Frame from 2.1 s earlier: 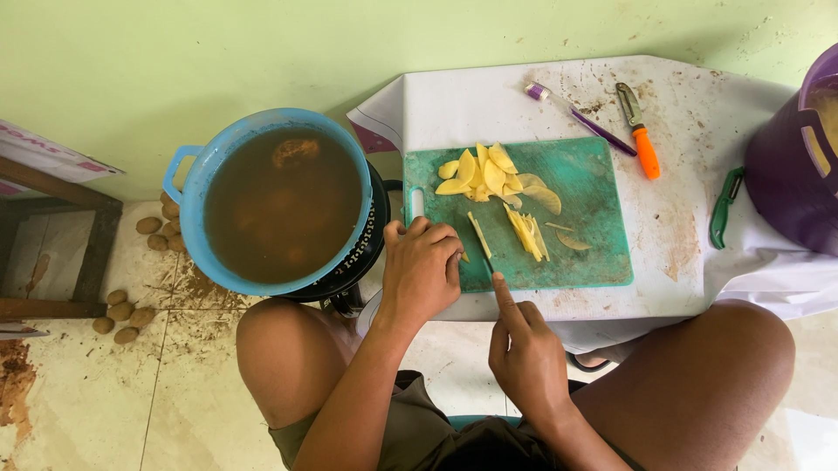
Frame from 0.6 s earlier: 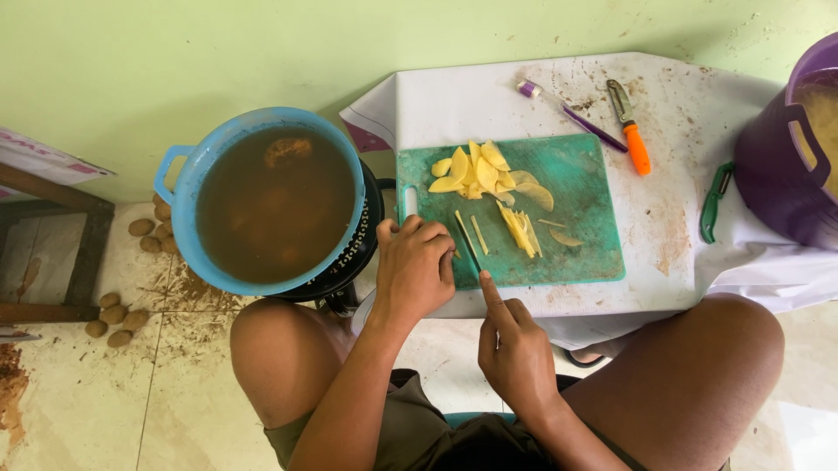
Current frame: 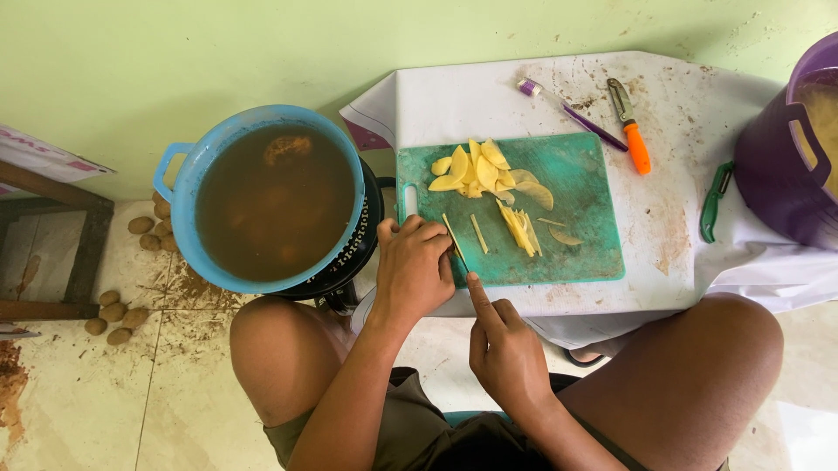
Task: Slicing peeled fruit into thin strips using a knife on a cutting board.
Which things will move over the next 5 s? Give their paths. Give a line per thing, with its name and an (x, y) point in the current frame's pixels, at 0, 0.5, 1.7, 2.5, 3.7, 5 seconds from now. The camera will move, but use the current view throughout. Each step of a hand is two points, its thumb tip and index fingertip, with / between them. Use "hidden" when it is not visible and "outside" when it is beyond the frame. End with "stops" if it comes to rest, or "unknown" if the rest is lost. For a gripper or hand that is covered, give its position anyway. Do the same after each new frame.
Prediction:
black-handled kitchen knife: (469, 273) (482, 266) (473, 275) (469, 276) (506, 267) (542, 241)
yellow peeled slice: (452, 242) (453, 249) (453, 243) (451, 245) (483, 240) (496, 250)
left hand: (441, 252)/(449, 255) (442, 252)/(450, 257) (442, 253)/(449, 253) (439, 253)/(445, 253) (467, 262)/(476, 245) (487, 267)/(487, 238)
right hand: (486, 325)/(473, 276) (495, 315)/(487, 268) (490, 325)/(476, 276) (486, 326)/(474, 277) (524, 310)/(511, 281) (550, 289)/(547, 255)

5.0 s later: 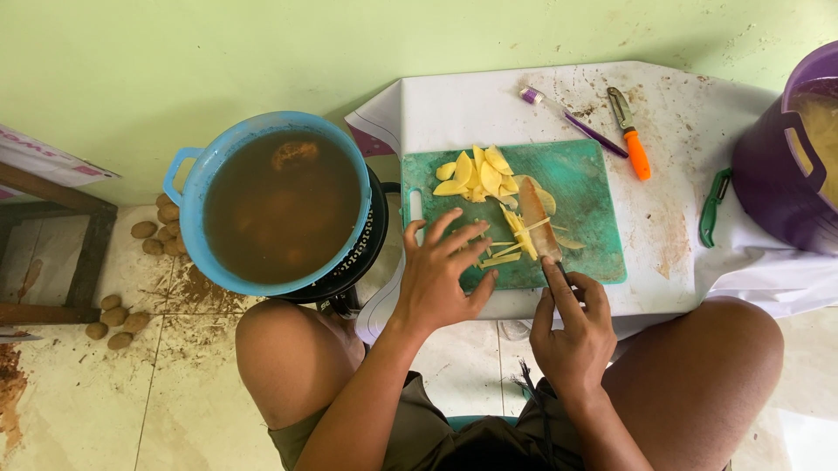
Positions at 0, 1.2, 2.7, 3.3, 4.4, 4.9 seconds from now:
black-handled kitchen knife: (545, 246) (475, 296) (555, 258) (536, 264) (499, 281) (493, 284)
pile of thin yellow strips: (521, 234) (525, 233) (560, 224) (551, 228) stops
yellow peeled slice: (500, 254) (484, 249) hidden hidden hidden hidden
long yellow peeled slice: (449, 188) (449, 188) (449, 188) (453, 201) (469, 249) (471, 252)
left hand: (492, 271)/(491, 243) (446, 225)/(447, 216) (447, 226)/(448, 215) (447, 213)/(446, 181) (463, 257)/(468, 250) (461, 260)/(466, 249)
right hand: (553, 293)/(550, 260) (496, 330)/(494, 297) (569, 291)/(576, 262) (549, 299)/(556, 268) (507, 316)/(507, 282) (505, 327)/(499, 286)

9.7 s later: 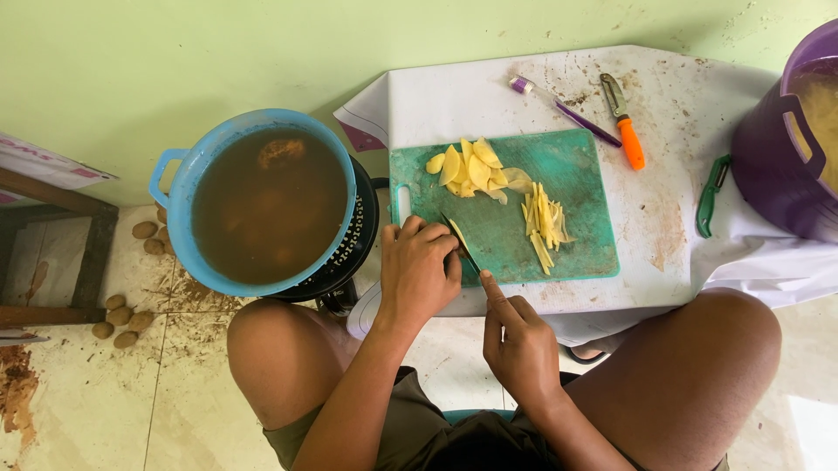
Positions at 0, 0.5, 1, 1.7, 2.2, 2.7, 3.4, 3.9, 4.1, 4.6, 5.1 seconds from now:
black-handled kitchen knife: (481, 273) (484, 281) (479, 275) (480, 279) (478, 273) (480, 278) (486, 276) (480, 280) (480, 281) (485, 285) (508, 263)
long yellow peeled slice: (458, 242) (459, 243) (458, 242) (458, 243) (458, 241) (461, 245) (463, 244) (461, 245) (460, 246) (463, 248) (485, 238)
left hand: (451, 251)/(454, 248) (450, 254)/(453, 250) (449, 252)/(453, 248) (449, 255)/(452, 250) (450, 253)/(451, 252) (450, 254)/(452, 250) (449, 253)/(451, 251) (445, 254)/(447, 248) (445, 254)/(446, 251) (448, 254)/(449, 249) (466, 251)/(468, 238)
right hand: (497, 314)/(485, 274) (498, 319)/(489, 282) (498, 317)/(486, 274) (498, 321)/(485, 281) (495, 313)/(483, 272) (496, 319)/(482, 280) (502, 313)/(492, 277) (498, 320)/(486, 281) (499, 321)/(485, 281) (503, 324)/(491, 285) (526, 303)/(516, 274)

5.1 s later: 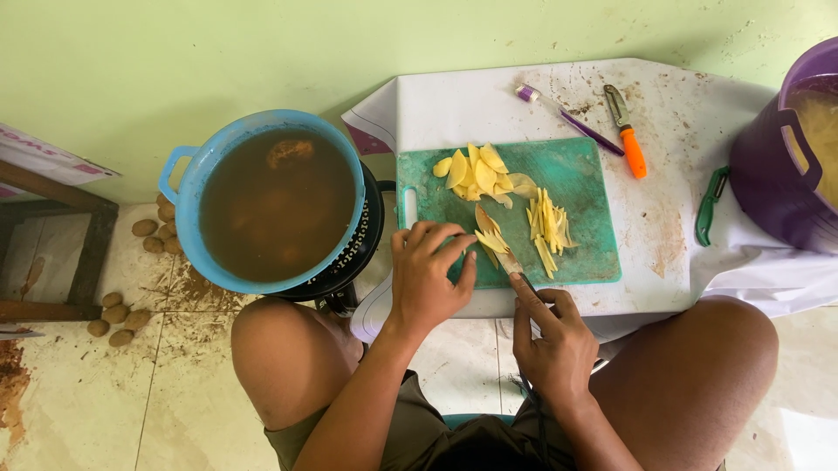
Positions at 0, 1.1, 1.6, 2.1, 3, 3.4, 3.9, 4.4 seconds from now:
black-handled kitchen knife: (511, 266) (512, 264) (501, 267) (556, 263) (535, 269) (558, 260) (555, 257) (537, 263)
long yellow peeled slice: (490, 241) (492, 241) (481, 231) (481, 236) (527, 235) hidden hidden hidden
small oval yellow slice: (443, 167) (443, 167) (443, 167) (443, 167) (443, 167) (443, 167) (447, 163) (464, 235)
left hand: (471, 252)/(473, 240) (501, 275)/(492, 253) (497, 282)/(487, 233) (486, 260)/(469, 220) (451, 246)/(451, 216) (453, 234)/(448, 210) (437, 176)/(445, 149) (443, 238)/(474, 237)
right hand: (527, 305)/(519, 277) (529, 306)/(517, 276) (521, 309)/(510, 283) (572, 299)/(578, 269) (546, 314)/(547, 273) (568, 303)/(574, 264) (564, 302)/(571, 262) (549, 303)/(552, 265)

